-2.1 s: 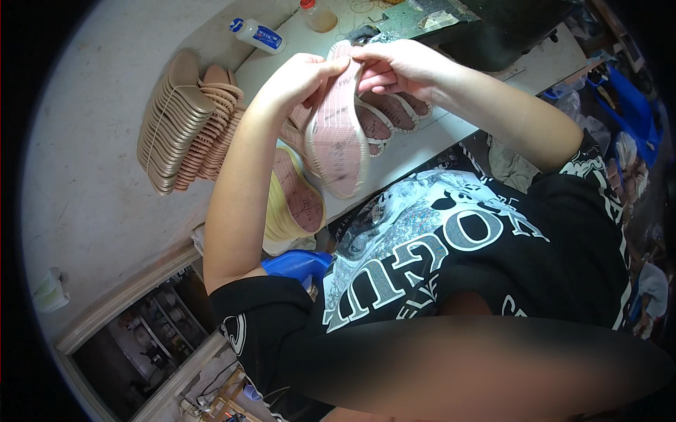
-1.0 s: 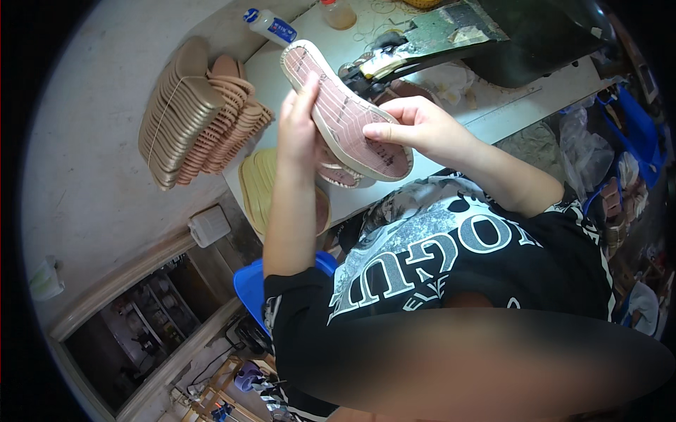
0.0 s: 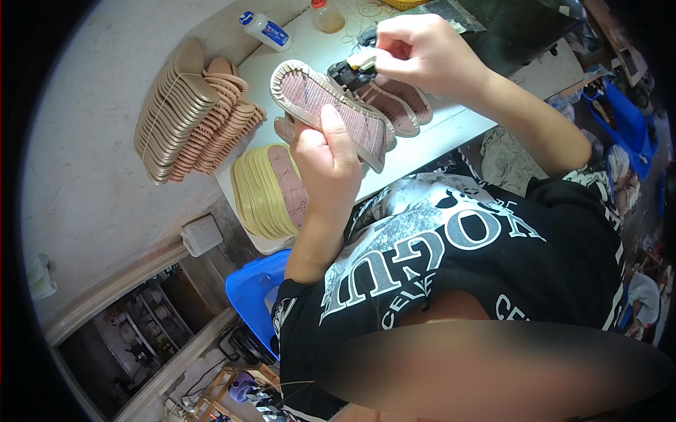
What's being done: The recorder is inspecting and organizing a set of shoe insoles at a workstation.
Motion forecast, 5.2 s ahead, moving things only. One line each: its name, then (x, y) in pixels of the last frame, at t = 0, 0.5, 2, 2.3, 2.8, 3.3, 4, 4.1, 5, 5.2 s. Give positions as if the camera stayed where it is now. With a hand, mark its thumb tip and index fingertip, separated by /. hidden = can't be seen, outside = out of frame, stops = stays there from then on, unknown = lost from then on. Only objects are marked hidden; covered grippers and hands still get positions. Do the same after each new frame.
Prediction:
pink insole with gold trim: (330, 111) (340, 102) (375, 83) (353, 84) (317, 127) (314, 135) (297, 151) (297, 149) hidden hidden
bunch of pink and gold insoles: (289, 129) (289, 129) (289, 129) (289, 129) (304, 147) (279, 170) (274, 194) (274, 192) (284, 178) (286, 178)
pink insole with gold trim: hidden hidden hidden hidden hidden (314, 177) (310, 210) (310, 208) (304, 180) (304, 182)
left hand: (333, 112)/(341, 112) (357, 109)/(352, 107) (350, 58)/(334, 66) (308, 58)/(309, 67) (292, 139)/(295, 141) (293, 164)/(291, 149) (297, 208)/(279, 164) (299, 205)/(281, 162) (293, 169)/(306, 135) (293, 194)/(314, 139)
right hand: (379, 71)/(391, 64) (370, 109)/(379, 101) (402, 89)/(391, 93) (373, 77)/(366, 86) (338, 145)/(339, 113) (350, 192)/(320, 133) (359, 226)/(328, 188) (359, 226)/(329, 187) (353, 237)/(326, 184) (358, 233)/(323, 182)

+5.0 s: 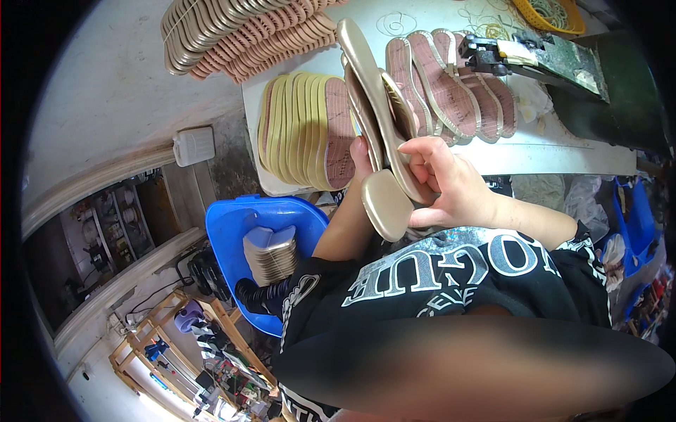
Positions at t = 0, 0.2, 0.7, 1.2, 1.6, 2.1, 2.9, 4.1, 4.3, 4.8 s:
bunch of pink and gold insoles: (380, 127) (380, 128) (379, 129) (383, 90) (397, 93) (390, 86) (397, 87) (416, 100) (387, 81) (373, 101)
pink insole with gold trim: (365, 132) (367, 134) (382, 169) (396, 132) (400, 142) (386, 131) (397, 142) (487, 149) (478, 163) (458, 154)
left hand: (360, 115)/(388, 84) (350, 144)/(396, 93) (350, 126)/(383, 104) (370, 102)/(350, 89) (378, 101)/(366, 87) (370, 86)/(358, 79) (349, 102)/(347, 86) (444, 87)/(426, 61) (438, 103)/(425, 86) (390, 108)/(378, 93)
right hand: (407, 222)/(405, 151) (412, 219)/(403, 148) (409, 177)/(419, 127) (416, 101)/(422, 100) (425, 117)/(433, 116) (402, 111)/(405, 107) (448, 165)/(451, 163) (500, 139)/(497, 130) (482, 139)/(476, 128) (458, 127)/(463, 107)

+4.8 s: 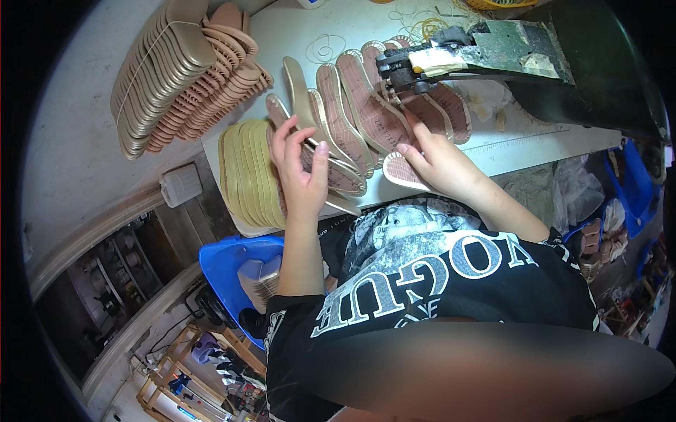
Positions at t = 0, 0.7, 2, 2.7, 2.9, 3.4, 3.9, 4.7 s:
bunch of pink and gold insoles: (317, 137) (320, 120) stops
pink insole with gold trim: (410, 174) (401, 176) (399, 187) (409, 200) (405, 201) hidden hidden hidden
left hand: (328, 146)/(315, 132) (370, 138)/(358, 114) (397, 137)/(380, 104) (400, 134)/(385, 105) (402, 138)/(388, 108) (402, 144)/(389, 115) (401, 144)/(388, 114) (396, 143)/(386, 113)
right hand: (405, 147)/(410, 121) (397, 156)/(406, 123) (380, 190)/(396, 164) (381, 186)/(408, 199) (382, 192)/(409, 204) (385, 204)/(386, 196) (383, 204)/(384, 195) (380, 202)/(383, 196)

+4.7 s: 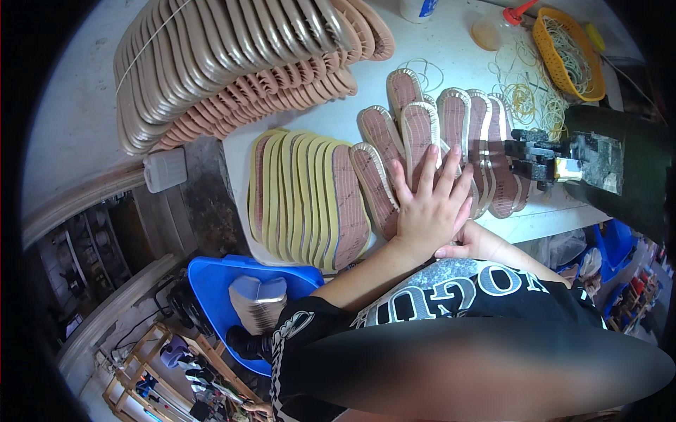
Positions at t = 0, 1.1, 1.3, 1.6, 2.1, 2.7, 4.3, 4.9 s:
pink insole with gold trim: hidden (502, 252) (496, 269) (499, 281) (519, 318) (526, 337) (516, 232) (485, 248)
left hand: (468, 203)/(467, 171) (454, 223)/(442, 184) (495, 285)/(488, 214) (500, 263)/(508, 222) (538, 279)/(553, 274) (515, 380)/(520, 303) (495, 248)/(484, 256) (459, 247)/(469, 256)
right hand: (438, 256)/(432, 246) (505, 245)/(491, 220) (506, 263)/(493, 241) (516, 274)/(527, 246) (563, 339)/(571, 327) (570, 331)/(564, 320) (507, 302)/(503, 286) (494, 317)/(491, 282)

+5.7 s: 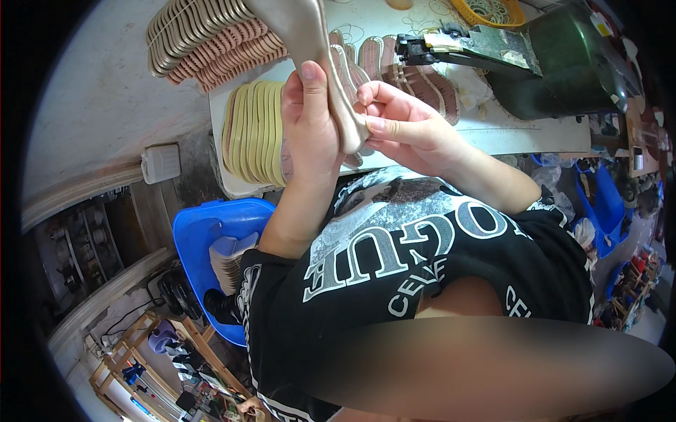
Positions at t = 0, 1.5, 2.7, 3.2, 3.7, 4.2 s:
pink insole with gold trim: (322, 61) (415, 109) (448, 110) (441, 106) (448, 107) (434, 82)
left hand: (304, 65)/(331, 80) (382, 41)/(384, 52) (444, 56)/(433, 70) (431, 52)/(427, 69) (434, 52)/(427, 68) (416, 27)/(407, 42)
right hand: (376, 124)/(360, 104) (422, 97)/(400, 92) (455, 104)/(434, 98) (444, 100)/(424, 93) (455, 98)/(434, 92) (435, 66)/(421, 68)

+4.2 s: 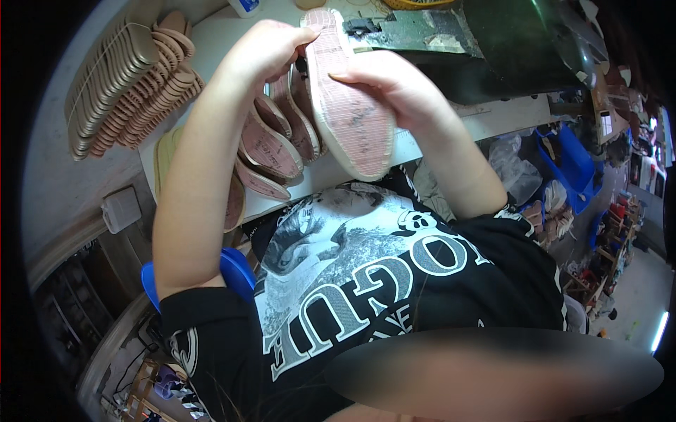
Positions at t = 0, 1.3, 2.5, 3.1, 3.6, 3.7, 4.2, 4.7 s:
pink insole with gold trim: (344, 97) (294, 190) (314, 145) (402, 220) (425, 55) outside (258, 26) (166, 61)
left hand: (318, 34)/(309, 55) (333, 116)/(339, 140) (311, 98)/(325, 102) (401, 262)/(366, 175) (452, 97)/outside (469, 62)/outside (222, 54)/(286, 62) (141, 67)/(189, 62)
right hand: (337, 81)/(324, 85) (336, 58)/(348, 105) (352, 117)/(338, 52) (446, 201)/(433, 178) (463, 152)/(457, 110) (465, 139)/(466, 95) (326, 137)/(314, 124) (210, 116)/(215, 112)

